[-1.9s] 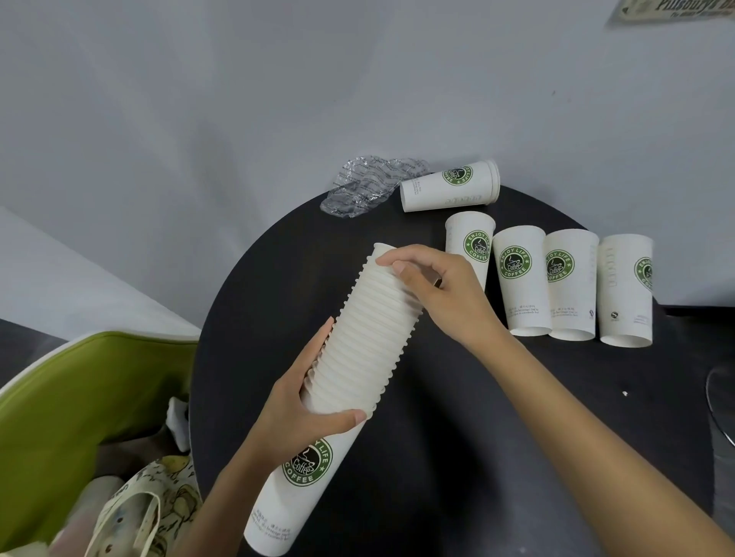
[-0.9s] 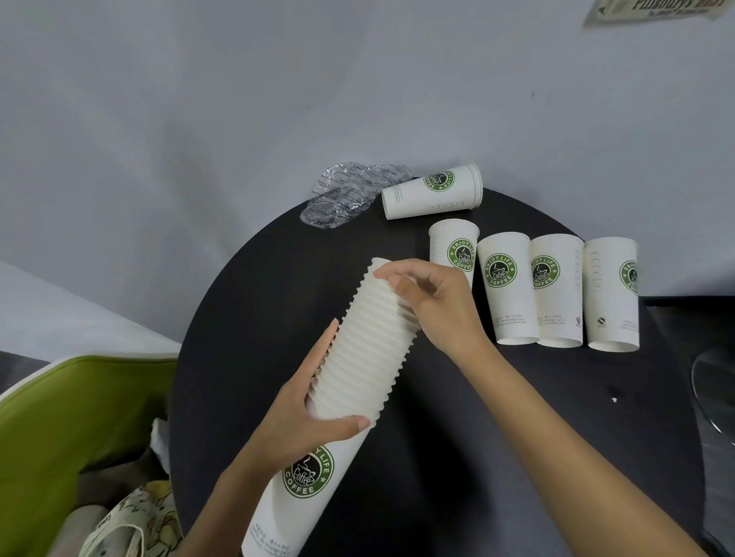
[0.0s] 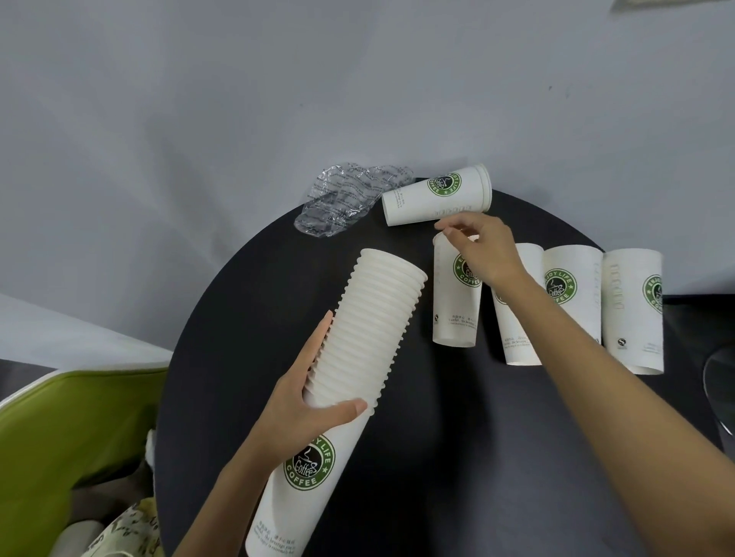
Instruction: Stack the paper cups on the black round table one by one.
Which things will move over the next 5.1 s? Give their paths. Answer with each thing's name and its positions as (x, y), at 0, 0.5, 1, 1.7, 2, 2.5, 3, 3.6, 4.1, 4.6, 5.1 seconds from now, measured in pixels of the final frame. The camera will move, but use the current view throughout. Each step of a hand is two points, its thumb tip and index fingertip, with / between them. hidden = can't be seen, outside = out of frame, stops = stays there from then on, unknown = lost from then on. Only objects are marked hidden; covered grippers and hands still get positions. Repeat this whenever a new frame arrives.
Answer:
tall stack of paper cups: (340, 393) (344, 384) (341, 394) (337, 427) (338, 437) (338, 462) (349, 470) (382, 449) (399, 403) (406, 383) (400, 382)
white paper cup: (457, 292) (458, 290) (455, 288) (486, 241) (464, 296) (448, 362) (454, 397) hidden hidden hidden hidden
white paper cup: (518, 322) (518, 322) (518, 322) (518, 322) (518, 322) (518, 322) (518, 322) (518, 322) (518, 322) (528, 309) (522, 308)
left hand: (362, 404)/(329, 319) (362, 395)/(334, 313) (369, 405)/(333, 317) (366, 445)/(333, 341) (369, 458)/(336, 347) (370, 484)/(338, 366) (386, 493)/(352, 373) (410, 473)/(377, 357) (427, 422)/(397, 321) (430, 400)/(403, 309) (426, 398)/(395, 309)
right hand: (448, 229)/(435, 227) (451, 240)/(438, 243) (454, 231)/(439, 235) (535, 171)/(515, 159) (483, 217)/(464, 211) (440, 269)/(421, 269) (434, 306)/(412, 309) (502, 267)/(482, 263) (529, 246)/(510, 245) (502, 246)/(495, 252) (500, 244)/(491, 256)

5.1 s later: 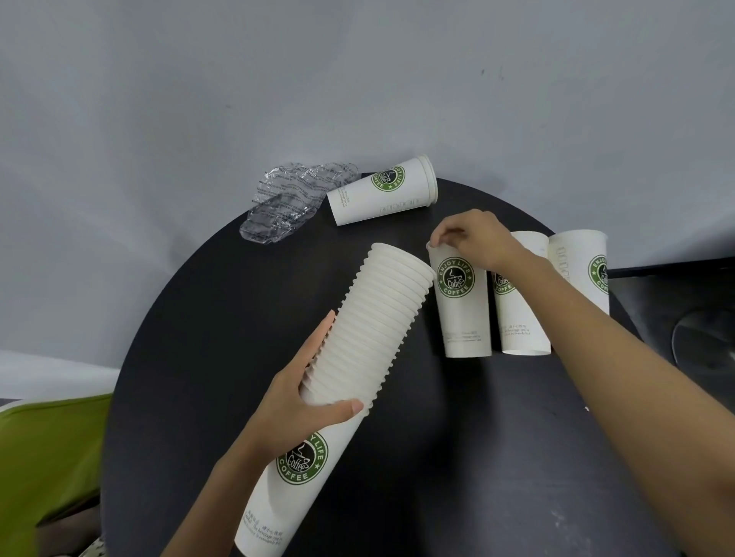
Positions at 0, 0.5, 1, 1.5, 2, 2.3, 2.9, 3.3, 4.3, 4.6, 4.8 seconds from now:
tall stack of paper cups: (339, 390) (331, 394) (327, 408) (323, 422) (328, 421) (333, 419) (354, 409) (361, 401) (382, 389) (368, 395) (359, 402)
white paper cup: (463, 301) (459, 243) (440, 219) (394, 267) (373, 288) (377, 293) hidden hidden hidden hidden hidden
white paper cup: (521, 309) (521, 309) (521, 309) (521, 309) (521, 309) (521, 309) (521, 309) (521, 309) (519, 307) (507, 289) (511, 264)
left hand: (365, 405)/(333, 314) (357, 410)/(327, 313) (348, 420)/(325, 329) (348, 442)/(322, 336) (357, 446)/(330, 338) (366, 437)/(338, 333) (382, 420)/(357, 325) (387, 412)/(363, 320) (407, 402)/(386, 314) (394, 408)/(370, 319) (384, 416)/(358, 323)
right hand: (444, 236)/(433, 250) (486, 179)/(468, 184) (495, 160)/(472, 156) (429, 209)/(408, 210) (400, 256)/(380, 261) (403, 259)/(383, 260) (435, 250)/(416, 250) (489, 228)/(471, 232) (488, 248)/(478, 259) (491, 227)/(482, 232) (516, 197)/(503, 196)

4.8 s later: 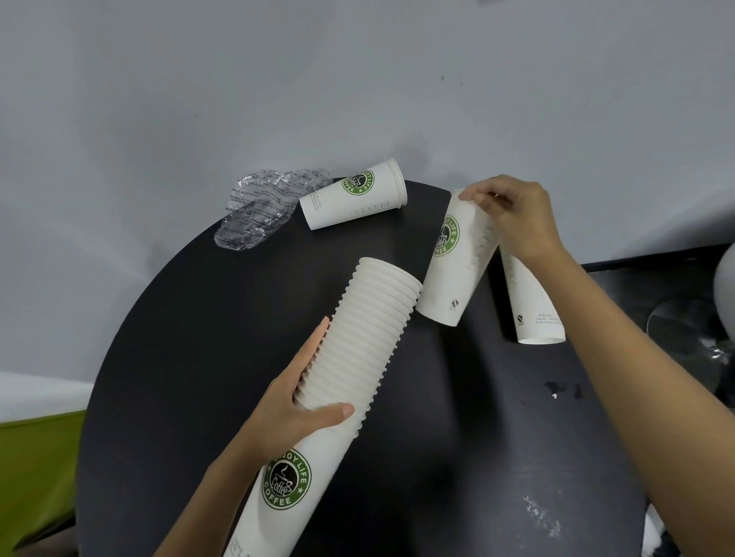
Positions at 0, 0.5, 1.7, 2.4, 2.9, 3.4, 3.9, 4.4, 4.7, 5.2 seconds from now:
tall stack of paper cups: (328, 400) (314, 408) (326, 407) (343, 397) (365, 387) (398, 373) (392, 367) (376, 367) (356, 376) (335, 391)
white paper cup: (459, 258) (425, 231) (358, 278) (397, 265) hidden hidden hidden hidden hidden hidden
white paper cup: (532, 302) (532, 302) (532, 302) (532, 302) (532, 302) (532, 302) (551, 284) (523, 281) (504, 241) (432, 225)
left hand: (352, 411)/(328, 323) (342, 419)/(320, 324) (355, 421)/(330, 321) (370, 409)/(351, 320) (385, 396)/(367, 314) (418, 379)/(401, 303) (414, 374)/(394, 299) (395, 376)/(379, 302) (376, 384)/(360, 307) (356, 402)/(342, 318)
right hand: (473, 196)/(461, 195) (479, 164)/(461, 156) (386, 250)/(368, 250) (406, 253)/(388, 253) (471, 236)/(453, 238) (532, 220)/(518, 223) (517, 235)/(505, 244) (501, 230)/(490, 240) (520, 189)/(501, 191) (466, 178)/(445, 174)

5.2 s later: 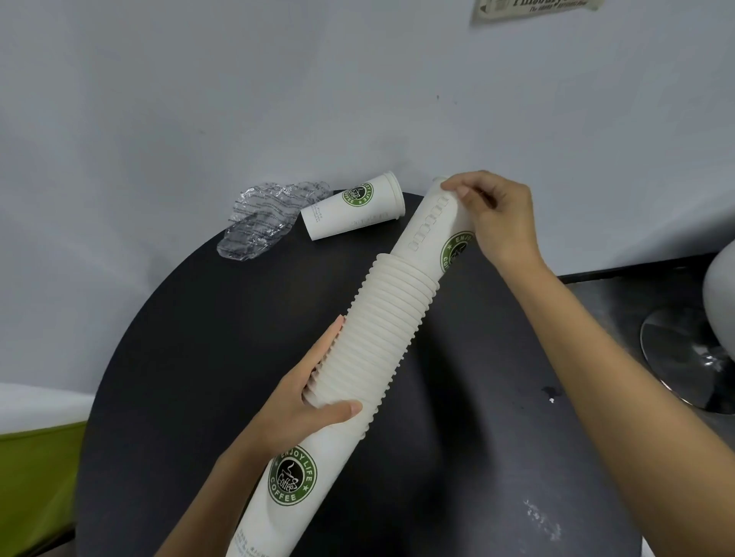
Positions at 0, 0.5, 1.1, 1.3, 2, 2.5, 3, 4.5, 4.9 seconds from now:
tall stack of paper cups: (339, 396) (319, 407) (303, 400) (305, 393) (307, 348) (308, 328) (300, 328) (291, 400) (293, 397)
white paper cup: (435, 232) (389, 256) (351, 263) hidden hidden hidden hidden hidden hidden
white paper cup with double rim: (354, 207) (354, 207) (354, 207) (354, 207) (354, 207) (353, 203) (351, 206) (382, 218) (353, 222)
left hand: (359, 406)/(345, 324) (338, 417)/(323, 333) (327, 411)/(311, 328) (325, 399)/(308, 320) (326, 352)/(306, 286) (324, 328)/(308, 273) (317, 330)/(301, 274) (309, 415)/(289, 327) (310, 417)/(288, 326)
right hand: (462, 190)/(443, 186) (403, 233)/(388, 237) (365, 261)/(351, 262) (378, 246)/(361, 240) (409, 210)/(398, 211) (404, 196)/(393, 194) (393, 198)/(380, 194) (408, 192)/(383, 198) (369, 222)/(347, 231)

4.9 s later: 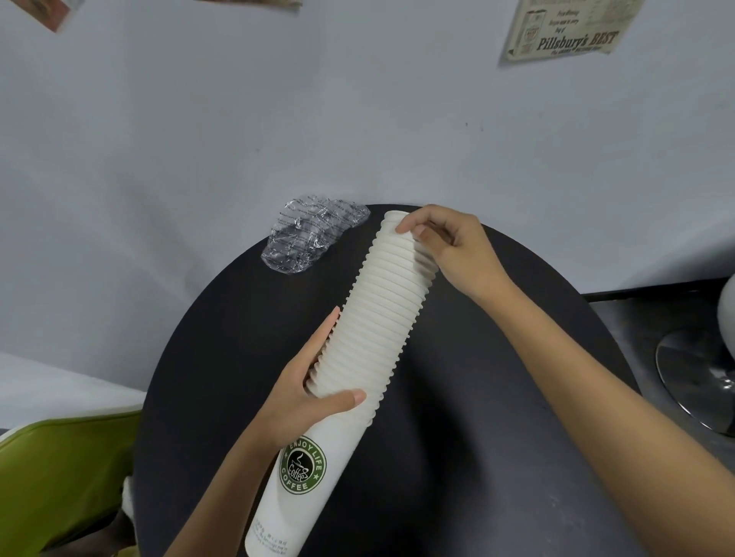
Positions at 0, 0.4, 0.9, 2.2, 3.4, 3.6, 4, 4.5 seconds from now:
tall stack of paper cups: (346, 378) (339, 387) (326, 391) (211, 257) (182, 193) (179, 194) (179, 199) (173, 201)
left hand: (360, 396)/(341, 316) (359, 405)/(336, 321) (353, 414)/(328, 321) (243, 311)/(200, 238) (218, 250)/(170, 200) (215, 249)/(170, 199) (214, 250)/(171, 203) (207, 252)/(167, 206)
right hand: (417, 227)/(399, 234) (404, 231)/(388, 239) (376, 225)/(360, 220) (192, 279)/(220, 184) (181, 231)/(194, 157) (179, 231)/(191, 155) (180, 239)/(191, 172) (179, 240)/(191, 172)

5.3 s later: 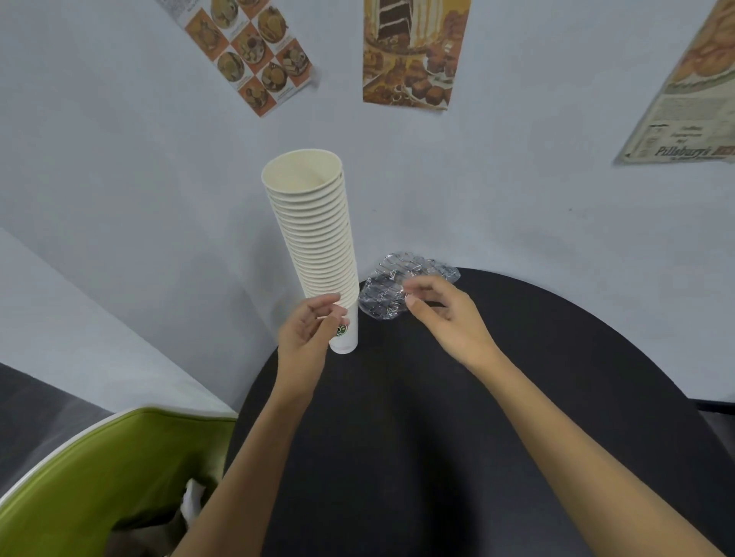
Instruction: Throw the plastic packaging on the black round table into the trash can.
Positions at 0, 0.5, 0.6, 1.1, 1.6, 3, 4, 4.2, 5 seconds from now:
crumpled clear plastic packaging: (399, 280) (399, 280) (399, 280) (399, 280) (421, 268) (488, 326) outside outside hidden
left hand: (337, 316)/(340, 301) (404, 327)/(412, 314) (410, 323)/(417, 311) (401, 296)/(407, 289) (392, 279)/(385, 268) (442, 307)/(447, 304) outside outside outside
right hand: (408, 299)/(401, 286) (467, 315)/(459, 307) (469, 313)/(461, 305) (457, 307)/(450, 302) (458, 311)/(453, 304) (530, 342)/(523, 333) outside outside unknown

